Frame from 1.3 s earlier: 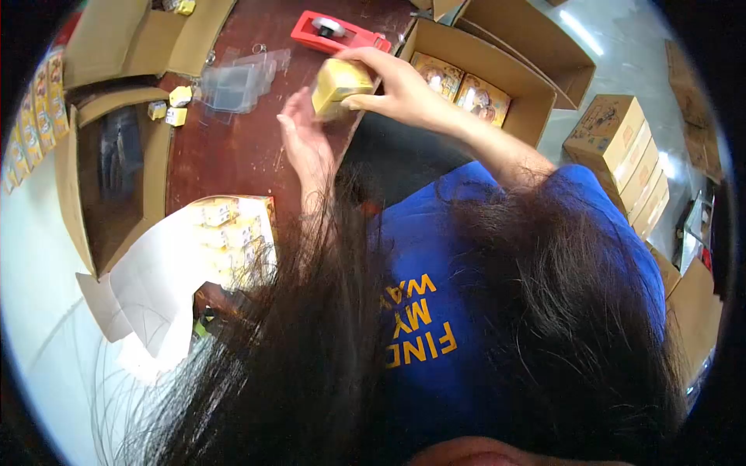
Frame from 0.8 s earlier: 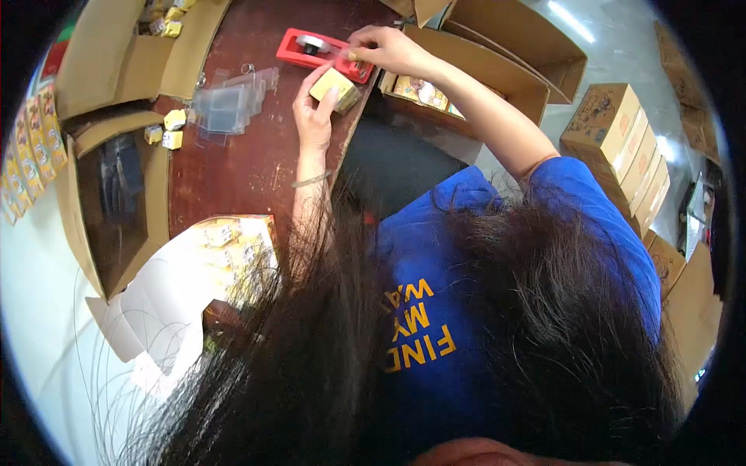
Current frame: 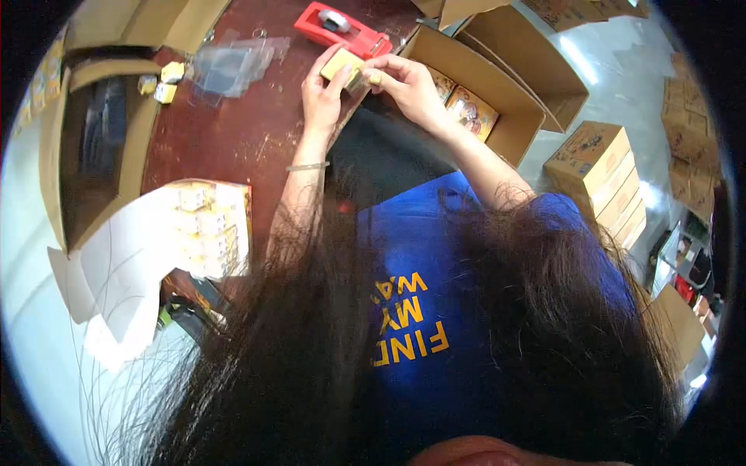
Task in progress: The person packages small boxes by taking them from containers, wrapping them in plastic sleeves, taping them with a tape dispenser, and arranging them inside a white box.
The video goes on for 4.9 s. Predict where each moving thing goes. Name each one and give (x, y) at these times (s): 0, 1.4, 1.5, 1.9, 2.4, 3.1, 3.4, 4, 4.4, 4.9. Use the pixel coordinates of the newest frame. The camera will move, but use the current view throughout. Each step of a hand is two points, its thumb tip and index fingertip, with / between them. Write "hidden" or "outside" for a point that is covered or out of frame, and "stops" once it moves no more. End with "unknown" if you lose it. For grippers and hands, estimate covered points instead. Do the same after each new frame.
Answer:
sleeved pack of small yellow boxes: (347, 70) (200, 207) (201, 204) (204, 202) stops
clear plastic sleeve: hidden hidden hidden hidden hidden hidden (217, 70) (264, 168) (304, 192) (308, 208)
left hand: (348, 74)/(342, 48) (259, 233)/(243, 226) (257, 232)/(241, 225) (130, 351)/(71, 310) unknown
right hand: (370, 76)/(362, 67) (219, 201)/(191, 204) (222, 199)/(192, 198) (274, 151)/(257, 139) (269, 156)/(262, 153) (258, 138)/(250, 138) (227, 74)/(232, 49) (281, 165)/(277, 154) (304, 170)/(295, 160) (324, 215)/(317, 211)

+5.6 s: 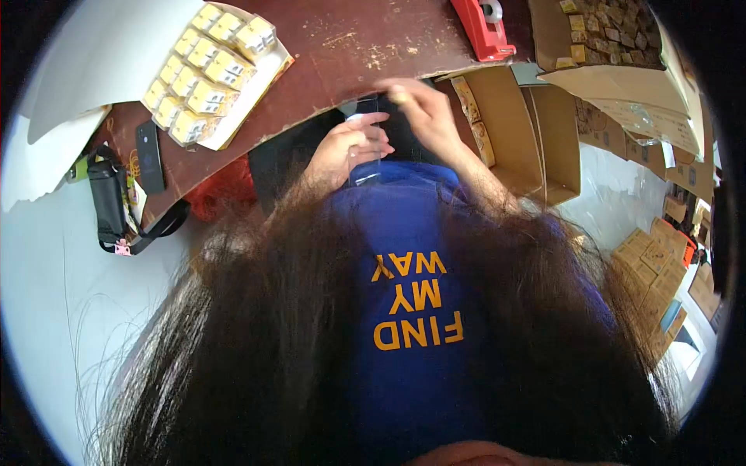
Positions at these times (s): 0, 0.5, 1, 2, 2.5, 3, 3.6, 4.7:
clear plastic sleeve: (365, 137) (370, 137) (387, 103) (382, 29) (381, 31) (379, 31) (379, 35) (348, 108)
small yellow printed box: hidden hidden hidden hidden hidden outside outside (387, 53)
left hand: (370, 127)/(384, 118) (376, 161)/(385, 138) (394, 107)/(390, 73) (354, 16)/(358, 15) (356, 19)/(360, 15) (354, 22)/(358, 16) (354, 24)/(359, 17) (349, 48)/(396, 69)
right hand: (387, 100)/(378, 92) (376, 122)/(368, 112) (395, 83)/(395, 49) outside outside outside unknown

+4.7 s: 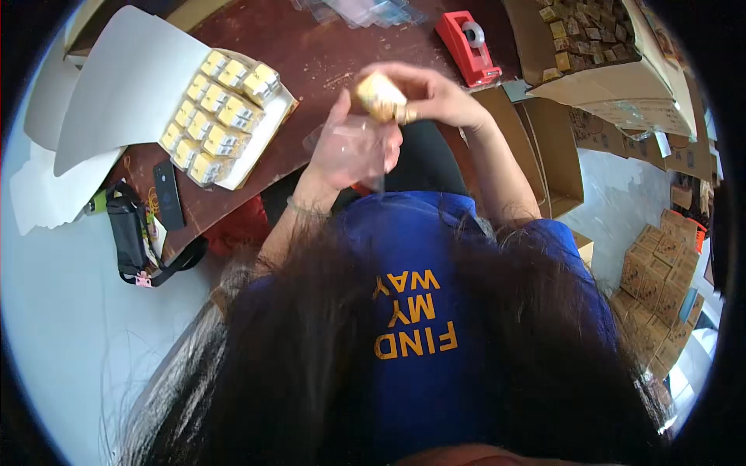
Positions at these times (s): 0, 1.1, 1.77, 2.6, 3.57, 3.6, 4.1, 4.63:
clear plastic sleeve: (350, 149) (332, 115) (343, 133) (361, 66) (356, 79) (355, 80) stops
small yellow printed box: (380, 96) (363, 96) (331, 133) (361, 66) (354, 82) (354, 83) (357, 81) (358, 90)
small yellow and white box: hidden hidden hidden outside (387, 53) (387, 54) (381, 41) (359, 81)
left hand: (346, 93)/(389, 110) (298, 111)/(302, 92) (310, 118)/(331, 101) (369, 82)/(350, 53) (362, 94)/(342, 70) (362, 96)/(342, 72) (363, 97)/(346, 72) (364, 98)/(349, 73)
right hand: (397, 109)/(370, 75) (377, 118)/(372, 80) (372, 163)/(352, 150) outside (398, 45)/(381, 29) (394, 44)/(374, 30) (392, 42)/(376, 25) (366, 71)/(357, 65)

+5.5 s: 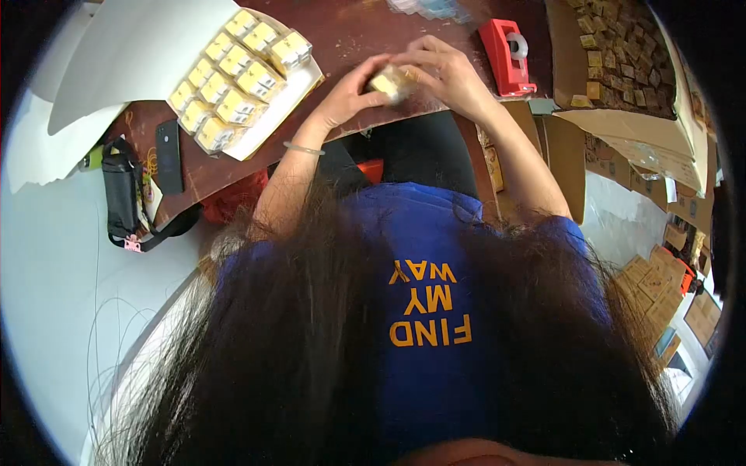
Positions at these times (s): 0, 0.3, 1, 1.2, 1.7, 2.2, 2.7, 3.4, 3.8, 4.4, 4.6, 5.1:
clear plastic sleeve: (390, 85) (391, 85) (405, 89) (405, 87) (412, 91) (462, 71) (505, 84) (503, 84) (492, 98) (511, 88) (507, 86) (508, 82)
small yellow printed box: hidden hidden hidden hidden hidden hidden hidden hidden (488, 92) (513, 85) (509, 82) (509, 77)
small yellow and white box: (388, 83) (388, 81) (403, 88) (403, 86) (410, 88) (462, 68) (508, 82) (504, 78) (501, 111) hidden hidden hidden
left hand: (387, 85)/(394, 62) (394, 96)/(396, 61) (400, 108)/(410, 74) (399, 107)/(412, 74) (423, 108)/(424, 70) (457, 79)/(462, 50) (510, 97)/(517, 78) (502, 86)/(512, 71) (497, 77)/(505, 72) (514, 89)/(525, 75) (513, 89)/(525, 78) (512, 82)/(521, 71)
right hand: (408, 75)/(395, 53) (404, 83)/(387, 60) (418, 85)/(407, 69) (420, 83)/(408, 69) (417, 83)/(425, 62) (481, 89)/(487, 61) (536, 87)/(531, 86) (517, 101)/(513, 92) (484, 112)/(491, 100) (538, 84)/(538, 80) (540, 94)/(537, 92) (520, 100)/(521, 90)

